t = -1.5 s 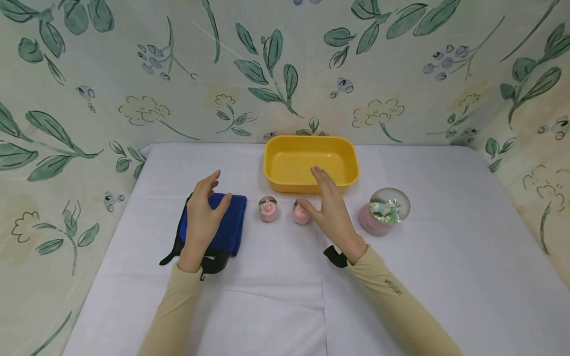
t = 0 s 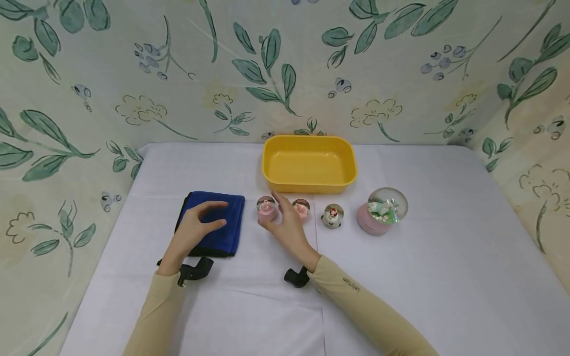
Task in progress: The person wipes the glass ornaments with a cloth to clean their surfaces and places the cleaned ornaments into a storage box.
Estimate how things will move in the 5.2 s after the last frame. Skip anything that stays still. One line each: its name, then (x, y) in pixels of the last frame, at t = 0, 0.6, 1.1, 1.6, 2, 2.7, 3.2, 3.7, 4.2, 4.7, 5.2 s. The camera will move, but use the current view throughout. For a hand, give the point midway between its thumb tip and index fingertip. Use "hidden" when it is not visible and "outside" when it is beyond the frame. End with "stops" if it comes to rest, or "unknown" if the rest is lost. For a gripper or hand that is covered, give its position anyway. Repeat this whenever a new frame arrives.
blue and black cloth: (211, 224) (211, 224) (212, 224) (213, 225) (227, 223) (260, 212) (275, 210) (291, 211) (286, 216) (289, 225) (289, 227)
small snow globe with pink faceted base: (266, 208) (266, 208) (265, 212) (263, 214) (270, 207) (306, 196) (312, 198) (312, 200) (305, 211) (308, 214) (307, 218)
left hand: (230, 213) (234, 220) (236, 223) (236, 227) (238, 216) (263, 202) (273, 198) (290, 197) (289, 199) (296, 213) (294, 212)
right hand: (270, 205) (269, 209) (267, 213) (265, 215) (272, 208) (307, 195) (320, 198) (318, 201) (313, 216) (317, 215) (319, 222)

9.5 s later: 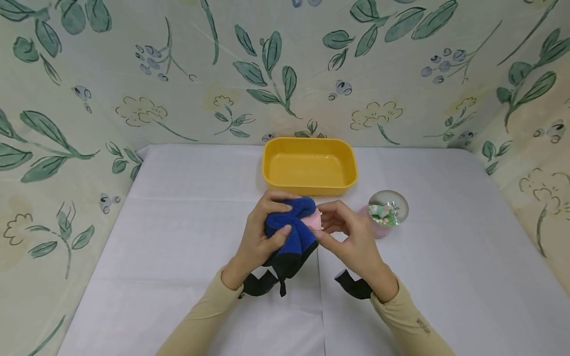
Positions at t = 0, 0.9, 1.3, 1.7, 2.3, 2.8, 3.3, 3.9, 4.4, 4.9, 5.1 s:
blue and black cloth: (291, 234) (296, 234) (293, 234) (288, 228) (284, 224) (284, 226) (289, 227) (301, 230) stops
small snow globe with pink faceted base: (312, 221) (316, 223) (319, 226) (322, 222) (341, 208) (347, 209) (335, 216) (324, 224) stops
left hand: (295, 218) (300, 225) (299, 223) (294, 214) (288, 213) (287, 212) (293, 212) (305, 220) stops
right hand: (319, 221) (323, 224) (328, 222) (336, 221) (350, 210) (352, 207) (341, 212) (332, 233) (332, 222) (330, 226) (331, 229)

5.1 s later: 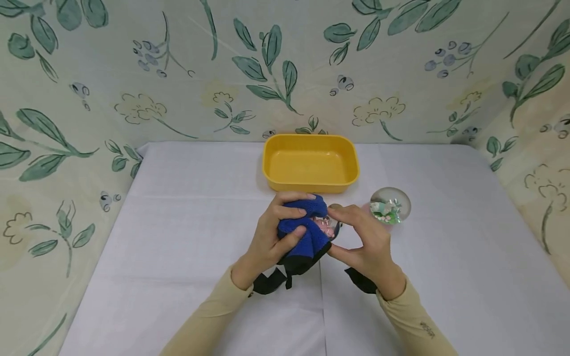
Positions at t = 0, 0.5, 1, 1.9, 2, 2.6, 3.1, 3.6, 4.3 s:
right hand: (332, 229) (326, 220) (331, 219) (331, 220) (331, 219) (329, 225) (330, 212) (329, 223) (333, 217)

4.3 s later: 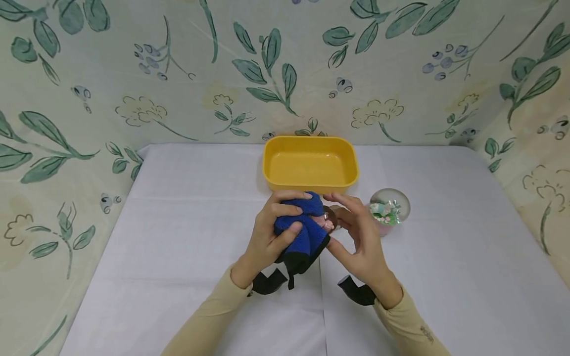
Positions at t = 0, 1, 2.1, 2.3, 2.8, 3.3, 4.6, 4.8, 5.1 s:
blue and black cloth: (301, 230) (304, 234) (301, 232) (295, 229) (283, 228) (275, 231) (272, 235) stops
small snow globe with pink faceted base: (325, 221) (329, 222) (329, 220) (330, 217) (336, 213) (326, 191) (298, 148) (294, 147) (289, 148)
left hand: (303, 220) (309, 225) (306, 225) (300, 222) (288, 217) (280, 218) (277, 220) stops
right hand: (332, 217) (332, 216) (336, 217) (339, 213) (342, 205) (330, 183) (301, 137) (298, 137) (292, 138)

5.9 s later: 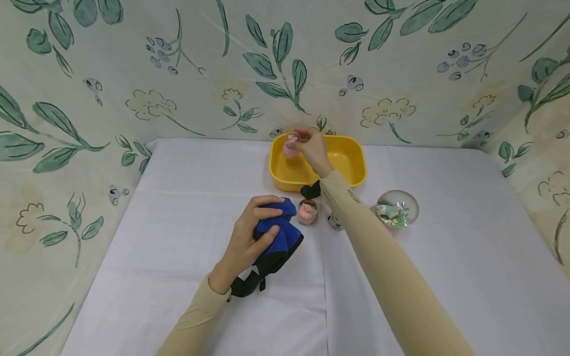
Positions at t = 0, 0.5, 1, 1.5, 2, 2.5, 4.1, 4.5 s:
right hand: (295, 136) (293, 140) (292, 144) (292, 145) (294, 139) (305, 126) (329, 187) (319, 199)

